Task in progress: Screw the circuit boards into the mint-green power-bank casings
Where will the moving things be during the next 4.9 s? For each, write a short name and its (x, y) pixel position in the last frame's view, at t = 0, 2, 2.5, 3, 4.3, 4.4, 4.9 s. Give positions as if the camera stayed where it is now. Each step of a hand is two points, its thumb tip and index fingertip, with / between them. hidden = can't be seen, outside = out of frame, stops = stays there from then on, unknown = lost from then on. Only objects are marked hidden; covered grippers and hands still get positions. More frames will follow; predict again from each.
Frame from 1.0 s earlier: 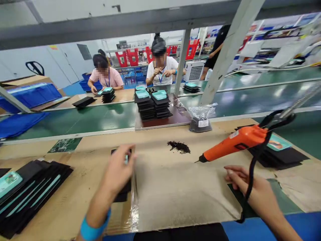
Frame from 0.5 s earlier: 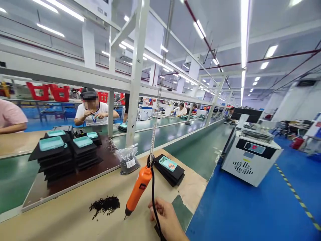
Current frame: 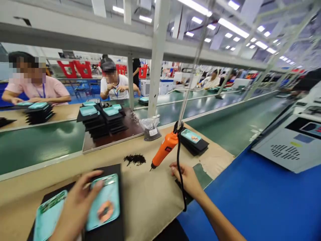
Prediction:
orange electric screwdriver: (165, 150) (165, 150) (165, 150) (165, 150) (165, 150) (165, 150) (145, 128)

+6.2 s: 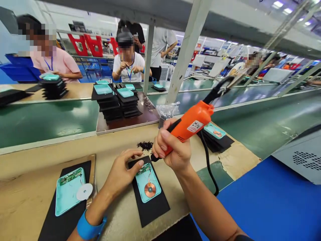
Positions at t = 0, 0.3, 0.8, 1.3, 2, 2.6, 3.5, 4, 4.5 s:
orange electric screwdriver: (185, 127) (167, 130) (162, 129) (158, 130) (170, 126) (178, 121) (188, 130) (185, 134) (164, 136)
mint-green casing with copper coil on black foam pad: (147, 182) (148, 182) (148, 180) (148, 178) (149, 178) (155, 175) (155, 175) (155, 175) (149, 182)
left hand: (143, 162)/(145, 155) (141, 169)/(142, 168) (142, 168)/(140, 170) (142, 168)/(140, 170) (141, 168)/(141, 168) (143, 152)/(146, 155) (145, 153)/(140, 162) (145, 153)/(142, 160) (142, 173)/(141, 170)
right hand: (161, 130)/(166, 128) (144, 137)/(153, 137) (139, 138)/(150, 137) (134, 143)/(148, 140) (148, 133)/(154, 128) (159, 124)/(164, 125) (177, 124)/(178, 125) (171, 129)/(174, 129) (134, 147)/(144, 142)

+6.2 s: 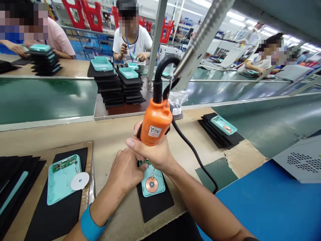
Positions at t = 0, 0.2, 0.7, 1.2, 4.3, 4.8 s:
orange electric screwdriver: (155, 126) (185, 119) (204, 135) (209, 139) stops
mint-green casing with copper coil on black foam pad: hidden (151, 177) (151, 179) (157, 186) (237, 123) (237, 123)
mint-green casing with white disc on black foam pad: (65, 179) (65, 179) (65, 179) (65, 179) (68, 180) (115, 182)
right hand: (120, 148)/(138, 134) (149, 132)/(157, 122) (183, 149)/(197, 142) (156, 177)/(156, 167) (189, 150)/(186, 150) (191, 150)/(186, 151)

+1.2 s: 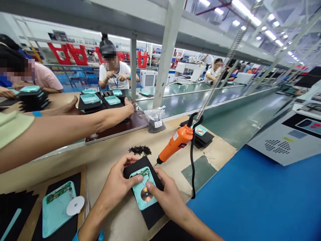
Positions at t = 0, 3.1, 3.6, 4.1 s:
mint-green casing with copper coil on black foam pad: (144, 187) (198, 126) stops
mint-green casing with white disc on black foam pad: (59, 208) (67, 200) (109, 197) (145, 186)
left hand: (143, 172)/(138, 160) (81, 196)/(74, 182) (116, 199)/(107, 186) (140, 180)/(128, 164)
right hand: (144, 182)/(145, 174) (172, 154)/(172, 156) stops

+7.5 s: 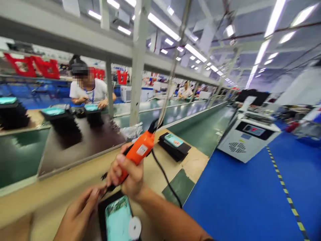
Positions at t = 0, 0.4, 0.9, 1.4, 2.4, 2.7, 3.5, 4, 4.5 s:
orange electric screwdriver: (133, 157) (127, 156) (126, 156) (123, 156) (129, 152) (137, 147) (142, 148) (143, 153) (141, 155)
left hand: (106, 189)/(103, 193) (116, 202)/(115, 201) (112, 202)/(110, 206) (113, 202)/(110, 207) (113, 200)/(110, 201) (102, 186)/(106, 178) (108, 180)/(109, 182) (107, 184)/(105, 204) (107, 186)/(106, 205)
right hand: (121, 155)/(124, 152) (105, 168)/(115, 164) (103, 168)/(114, 168) (99, 170)/(113, 168) (110, 162)/(115, 154) (121, 151)/(127, 147) (128, 148)/(132, 147) (132, 150)/(134, 151) (131, 153)/(131, 153)

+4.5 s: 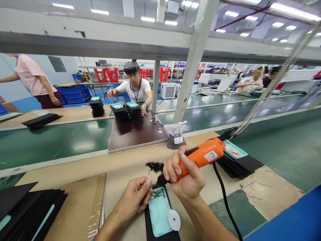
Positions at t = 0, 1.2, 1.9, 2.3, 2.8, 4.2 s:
orange electric screwdriver: (195, 159) (179, 161) (166, 161) (156, 160) (154, 160) (203, 167)
mint-green casing with white disc on black foam pad: (160, 212) (162, 211) (164, 213) (163, 214) (164, 214) outside
left hand: (154, 176)/(150, 192) (154, 197)/(155, 195) (155, 198)/(156, 193) (155, 197)/(159, 182) (154, 197)/(157, 180) (143, 175)/(148, 170)
right hand: (182, 153)/(182, 154) (155, 165)/(164, 161) (143, 172)/(154, 163) (132, 177)/(145, 170) (130, 181)/(146, 176) outside/(183, 214)

